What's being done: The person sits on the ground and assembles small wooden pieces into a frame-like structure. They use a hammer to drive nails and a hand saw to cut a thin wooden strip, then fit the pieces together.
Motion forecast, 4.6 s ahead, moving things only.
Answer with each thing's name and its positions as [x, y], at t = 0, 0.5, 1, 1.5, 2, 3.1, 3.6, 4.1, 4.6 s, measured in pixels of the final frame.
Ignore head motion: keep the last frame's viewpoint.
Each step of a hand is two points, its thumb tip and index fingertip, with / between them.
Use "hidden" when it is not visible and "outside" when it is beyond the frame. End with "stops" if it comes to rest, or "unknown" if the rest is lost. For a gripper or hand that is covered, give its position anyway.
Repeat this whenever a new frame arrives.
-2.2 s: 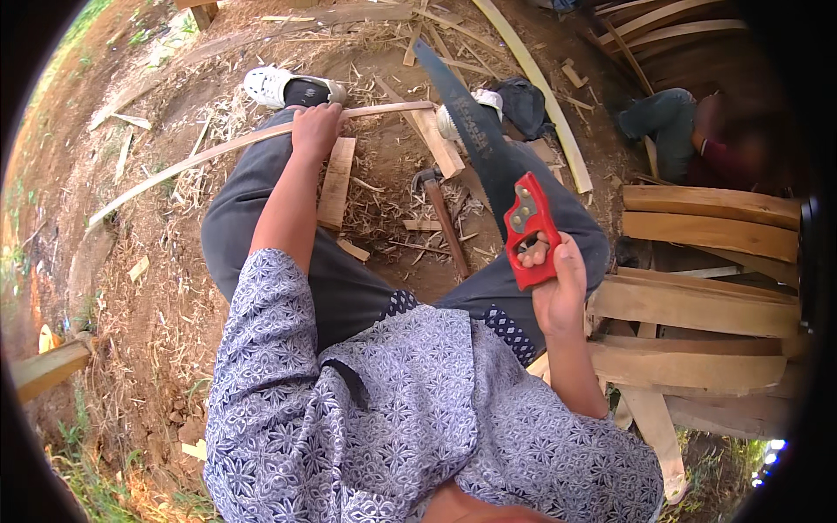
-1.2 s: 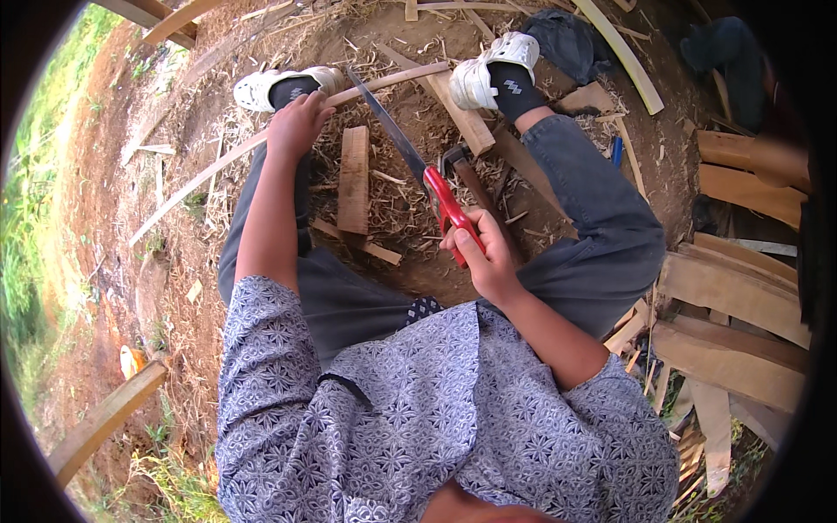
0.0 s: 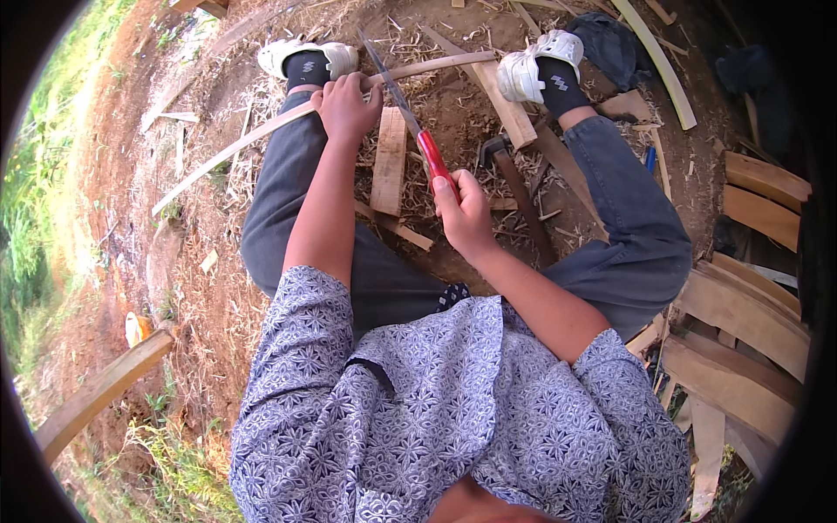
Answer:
hand saw with red handle: [416, 128] [421, 145] [443, 163] [414, 126] [421, 145] [396, 85] [415, 132] [419, 145] [392, 70]
right hand: [436, 179]/[438, 191] [440, 200]/[449, 213] [469, 223]/[469, 234] [435, 174]/[438, 186] [439, 195]/[446, 208] [407, 108]/[415, 127] [433, 172]/[439, 189] [435, 191]/[440, 206] [401, 84]/[405, 105]

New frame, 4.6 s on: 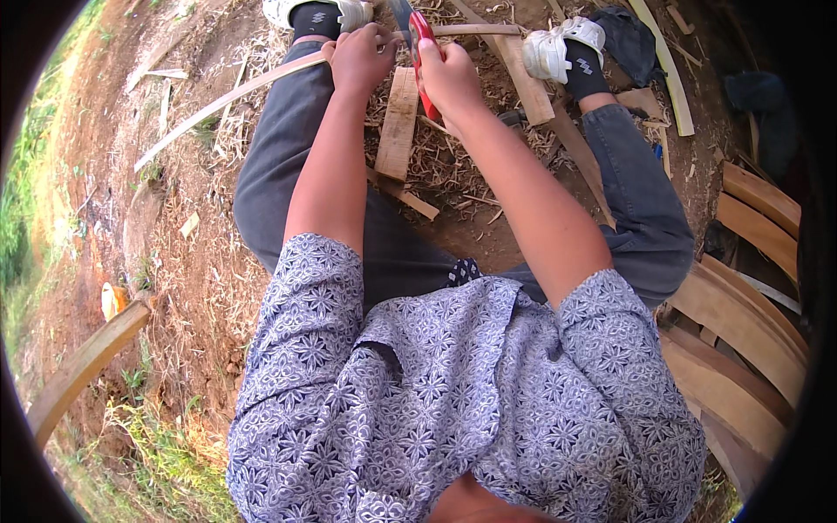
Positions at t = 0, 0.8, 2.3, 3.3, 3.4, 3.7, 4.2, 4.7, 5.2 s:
hand saw with red handle: [415, 29] [409, 34] [424, 61] [445, 123] [431, 89] [412, 27] [422, 66] [452, 125] [411, 33]
left hand: [394, 42]/[384, 35] [392, 43]/[381, 36] [388, 45]/[380, 36] [378, 47]/[375, 40] [375, 47]/[372, 42] [383, 44]/[380, 42] stops
right hand: [423, 44]/[423, 66] [419, 63]/[425, 84] [439, 80]/[440, 101] [473, 158]/[472, 178] [453, 125]/[456, 144] [415, 37]/[422, 57] [442, 95]/[446, 115] [482, 171]/[477, 184] [419, 49]/[426, 68]

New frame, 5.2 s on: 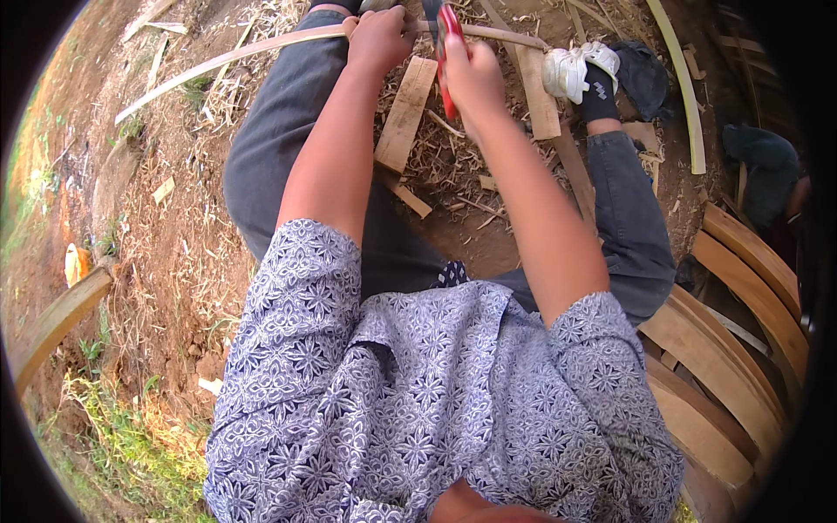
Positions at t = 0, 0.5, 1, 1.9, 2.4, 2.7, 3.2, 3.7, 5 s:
hand saw with red handle: [442, 24] [446, 57] [471, 127] [471, 131] [511, 108] [510, 104] [501, 122] [558, 108] [470, 98]
right hand: [447, 41]/[448, 63] [459, 87]/[460, 107] [498, 178]/[490, 192] [498, 188]/[493, 205] [569, 152]/[560, 161] [570, 146]/[555, 152] [532, 171]/[528, 184] [642, 166]/[619, 199] [482, 154]/[473, 167]

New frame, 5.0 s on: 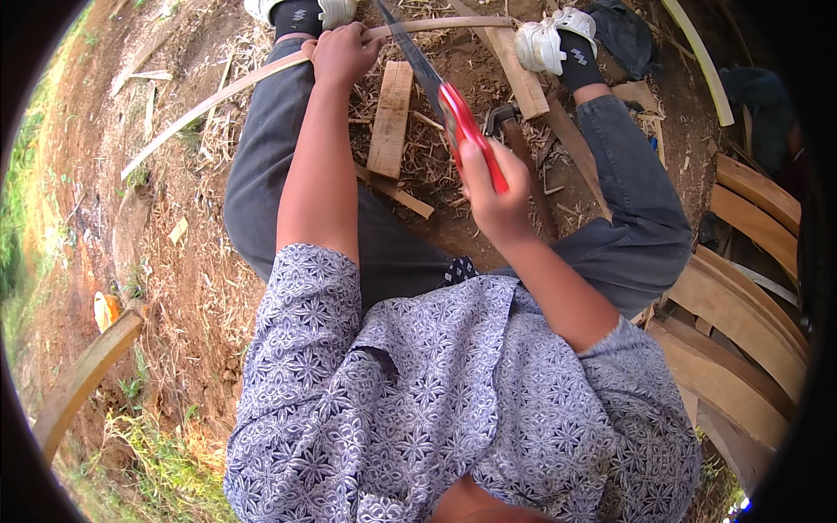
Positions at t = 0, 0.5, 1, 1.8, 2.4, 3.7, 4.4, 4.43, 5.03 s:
hand saw with red handle: [442, 94] [487, 121] [430, 68] [446, 107] [450, 112] [725, 152] hidden hidden hidden
long thin wooden strip: [277, 65] [274, 66] [276, 66] [274, 66] [271, 68] [173, 79] [215, 294] [222, 293] [292, 150]
left hand: [382, 38]/[361, 35] [377, 40]/[358, 36] [376, 39]/[363, 34] [373, 38]/[358, 32] [376, 37]/[359, 32] outside [364, 170]/[357, 115] [374, 172]/[370, 117] [456, 110]/[462, 75]
right hand: [465, 148]/[461, 162] [532, 183]/[513, 200] [457, 105]/[452, 131] [475, 160]/[467, 177] [478, 164]/[471, 181] [738, 229]/[716, 200] [614, 260]/[617, 258] [615, 261]/[616, 260] [538, 80]/[551, 68]

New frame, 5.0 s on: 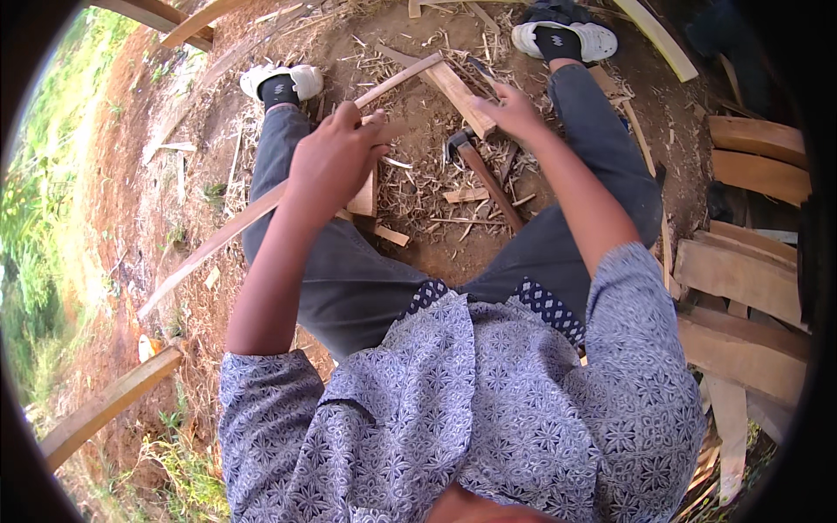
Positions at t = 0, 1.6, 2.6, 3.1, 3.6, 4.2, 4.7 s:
long thin wooden strip: [262, 207] [262, 169] [296, 171] [306, 157] [314, 144] stops
short wooden strip offcut: [398, 80] [331, 104] [362, 143] [372, 141] [382, 135] [380, 141] [381, 141]
narrow wooden block: [462, 99] [419, 157] [422, 171] [424, 182] stops
left hand: [378, 151]/[377, 121] [383, 126]/[412, 96] [401, 155]/[402, 121] [411, 155]/[418, 124] [422, 152]/[418, 126] [339, 140]/[329, 140] [340, 147]/[336, 132]
right hand: [476, 100]/[492, 84] [407, 173]/[423, 155] [409, 198]/[434, 175] [411, 196]/[438, 176] [427, 156]/[427, 128] [425, 159]/[421, 132] [424, 160]/[420, 133]

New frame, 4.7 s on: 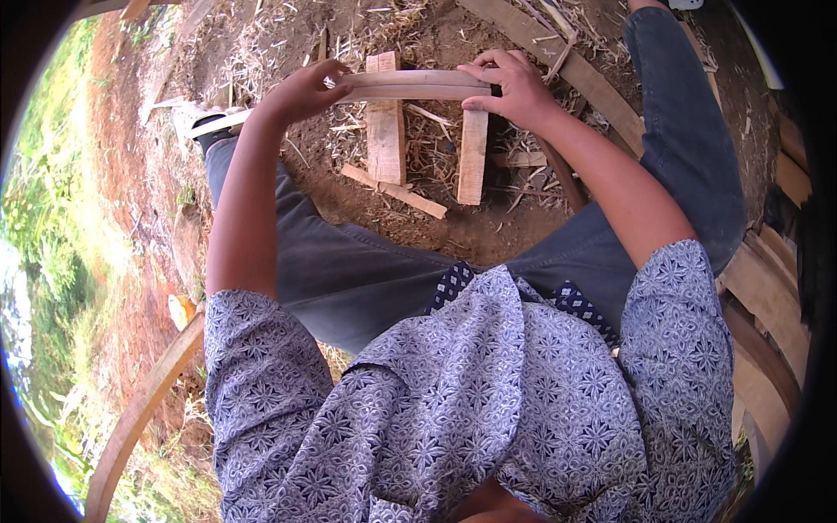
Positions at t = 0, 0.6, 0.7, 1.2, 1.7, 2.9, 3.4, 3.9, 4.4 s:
long thin wooden strip: [314, 94] [326, 105] [327, 105] [328, 105] [324, 106] [332, 108] [324, 101] [338, 107] [341, 106]
left hand: [355, 89]/[349, 67] [412, 101]/[414, 69] [409, 100]/[413, 69] [430, 102]/[440, 69] [416, 98]/[432, 65] [418, 115]/[430, 80] [431, 105]/[437, 71] [429, 111]/[439, 76] [428, 112]/[439, 78]
right hand: [469, 106]/[463, 70] [468, 109]/[464, 67] [472, 108]/[468, 67] [469, 102]/[465, 69] outside outside outside [674, 40]/[670, 35] outside

